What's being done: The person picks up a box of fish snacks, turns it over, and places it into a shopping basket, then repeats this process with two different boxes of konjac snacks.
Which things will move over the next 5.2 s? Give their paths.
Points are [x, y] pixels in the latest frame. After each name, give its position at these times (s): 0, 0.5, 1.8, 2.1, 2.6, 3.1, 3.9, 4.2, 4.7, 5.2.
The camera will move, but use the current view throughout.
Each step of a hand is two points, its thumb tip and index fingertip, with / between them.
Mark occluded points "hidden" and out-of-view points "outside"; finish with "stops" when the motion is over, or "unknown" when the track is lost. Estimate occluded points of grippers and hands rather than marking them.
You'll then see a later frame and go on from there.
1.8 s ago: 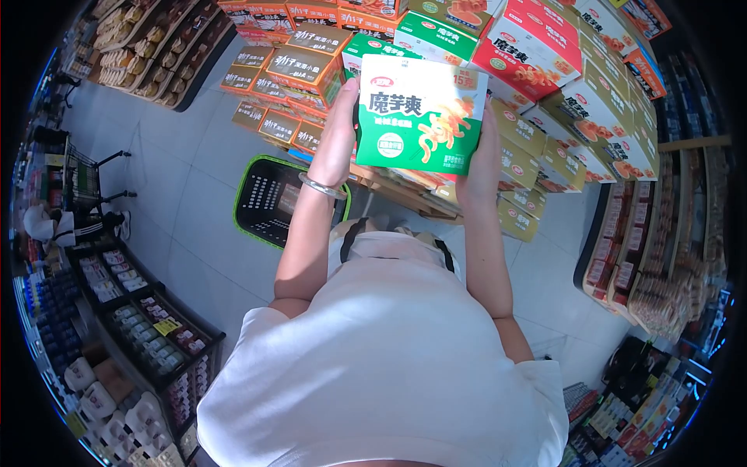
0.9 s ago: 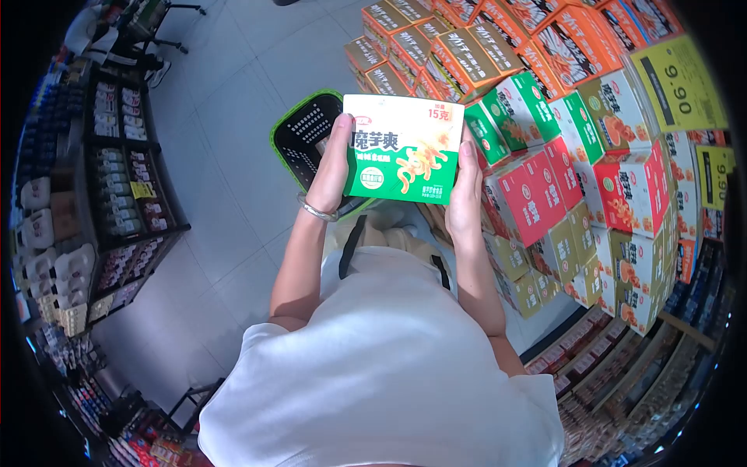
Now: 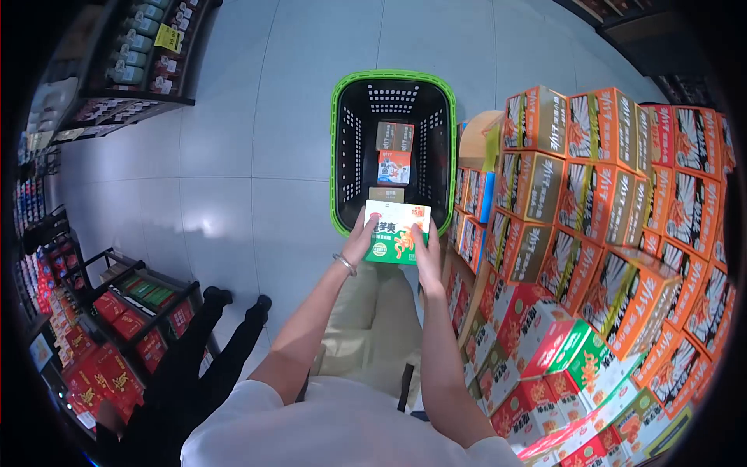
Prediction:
green and white konjac snack box: [397, 232] [392, 196] stops
left hand: [376, 215]/[372, 205] [379, 189]/[378, 187] [379, 239]/[377, 237] [375, 305]/[371, 295] [470, 422]/[469, 409] [457, 458]/[453, 449] [390, 340]/[386, 336] [381, 256]/[380, 255] [373, 183]/[372, 183] [378, 180]/[375, 185]
right hand: [418, 227]/[422, 219] [403, 196]/[405, 195] [401, 229]/[396, 229] [402, 308]/[397, 305] [463, 435]/[462, 425] [464, 450]/[456, 446] [399, 338]/[397, 332] [406, 274]/[407, 273] [408, 190]/[411, 189] [400, 182]/[404, 188]

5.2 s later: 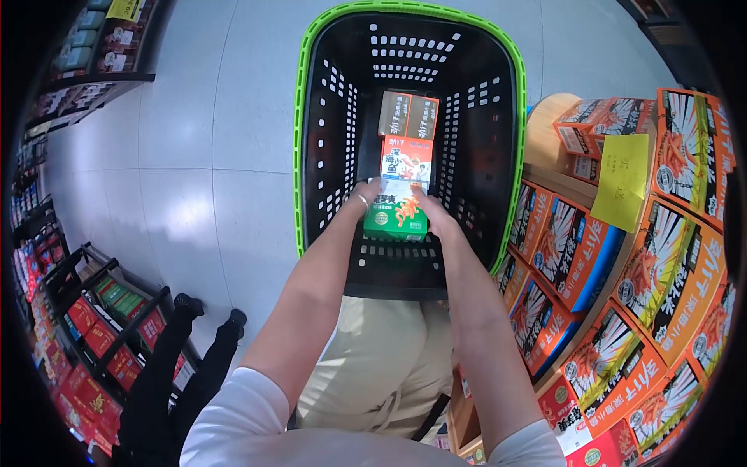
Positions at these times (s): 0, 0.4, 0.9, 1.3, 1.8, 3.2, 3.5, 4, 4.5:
right hand: [414, 190]/[418, 196] [451, 200]/[431, 198] unknown

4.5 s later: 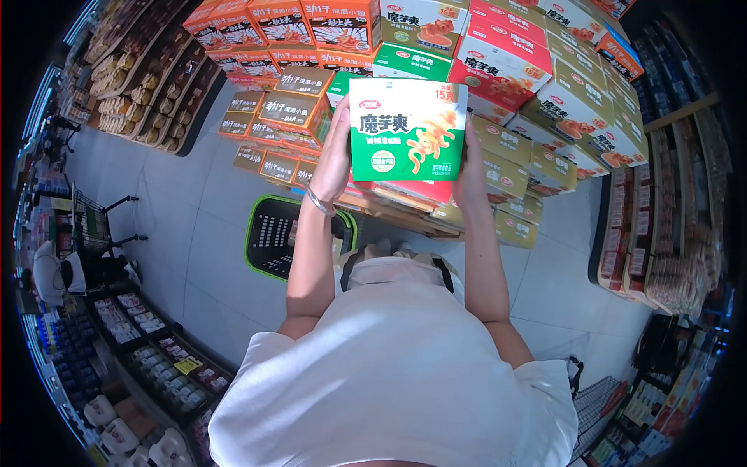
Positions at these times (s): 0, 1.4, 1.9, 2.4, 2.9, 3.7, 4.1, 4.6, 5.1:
green and white konjac snack box: [407, 130] [406, 137] [398, 144] [380, 152] [388, 154] [400, 148] [404, 146] [400, 143] [393, 140]
left hand: [344, 111]/[358, 95] [355, 120]/[370, 114] [346, 132]/[355, 125] [329, 146]/[336, 133] [338, 141]/[345, 127] [351, 132]/[360, 120] [355, 124]/[367, 113] [353, 117]/[367, 110] [343, 114]/[359, 108]
right hand: [471, 125]/[456, 108] [470, 122]/[446, 111] [455, 133]/[439, 120] [432, 137]/[421, 122] [450, 134]/[427, 124] [466, 128]/[438, 122] [478, 123]/[444, 118] [473, 119]/[441, 111] [457, 113]/[432, 103]

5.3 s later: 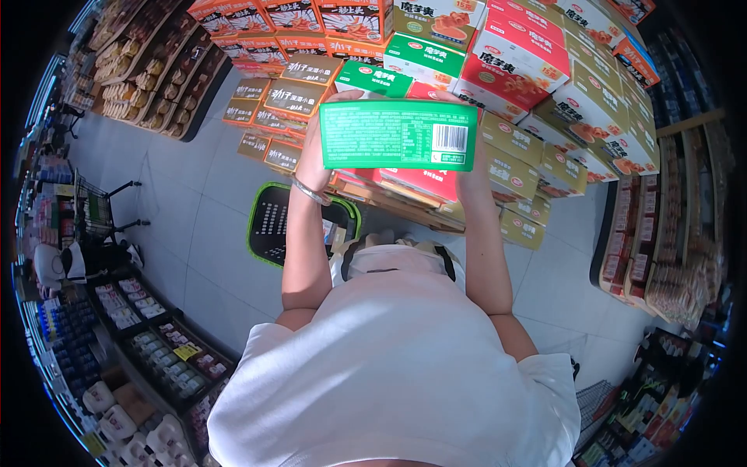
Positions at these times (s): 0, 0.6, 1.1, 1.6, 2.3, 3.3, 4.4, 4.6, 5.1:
green and white konjac snack box: [398, 135] [398, 139] [392, 142] [402, 122] [423, 139] [404, 138] [361, 145] [324, 153] [339, 118]
left hand: [345, 109]/[361, 101] [325, 109]/[350, 101] [325, 94]/[329, 79] [321, 91]/[355, 68] [372, 113]/[392, 96] [352, 117]/[370, 101] [323, 178]/[317, 131] [294, 184]/[294, 135] [304, 131]/[309, 87]
right hand: [468, 109]/[439, 99] [460, 119]/[435, 114] [453, 126]/[419, 133] [458, 130]/[416, 124] [450, 133]/[416, 123] [439, 127]/[399, 118] [402, 159]/[420, 112] [365, 182]/[388, 121] [365, 151]/[390, 108]

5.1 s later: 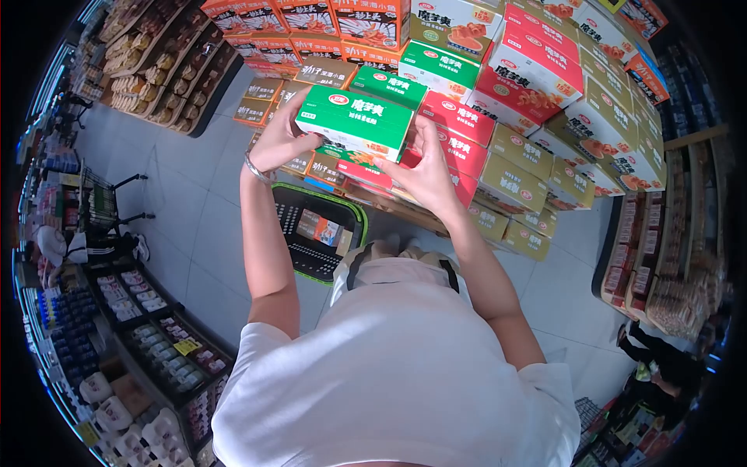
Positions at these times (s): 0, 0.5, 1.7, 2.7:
green and white konjac snack box: [354, 126] [363, 130] [371, 118] [371, 118]
left hand: [319, 137]/[325, 94] [334, 136]/[337, 97] [369, 122]/[381, 128] [364, 129]/[373, 133]
right hand: [380, 161]/[406, 118] [384, 157]/[406, 120] [383, 147]/[393, 126] [387, 164]/[390, 139]

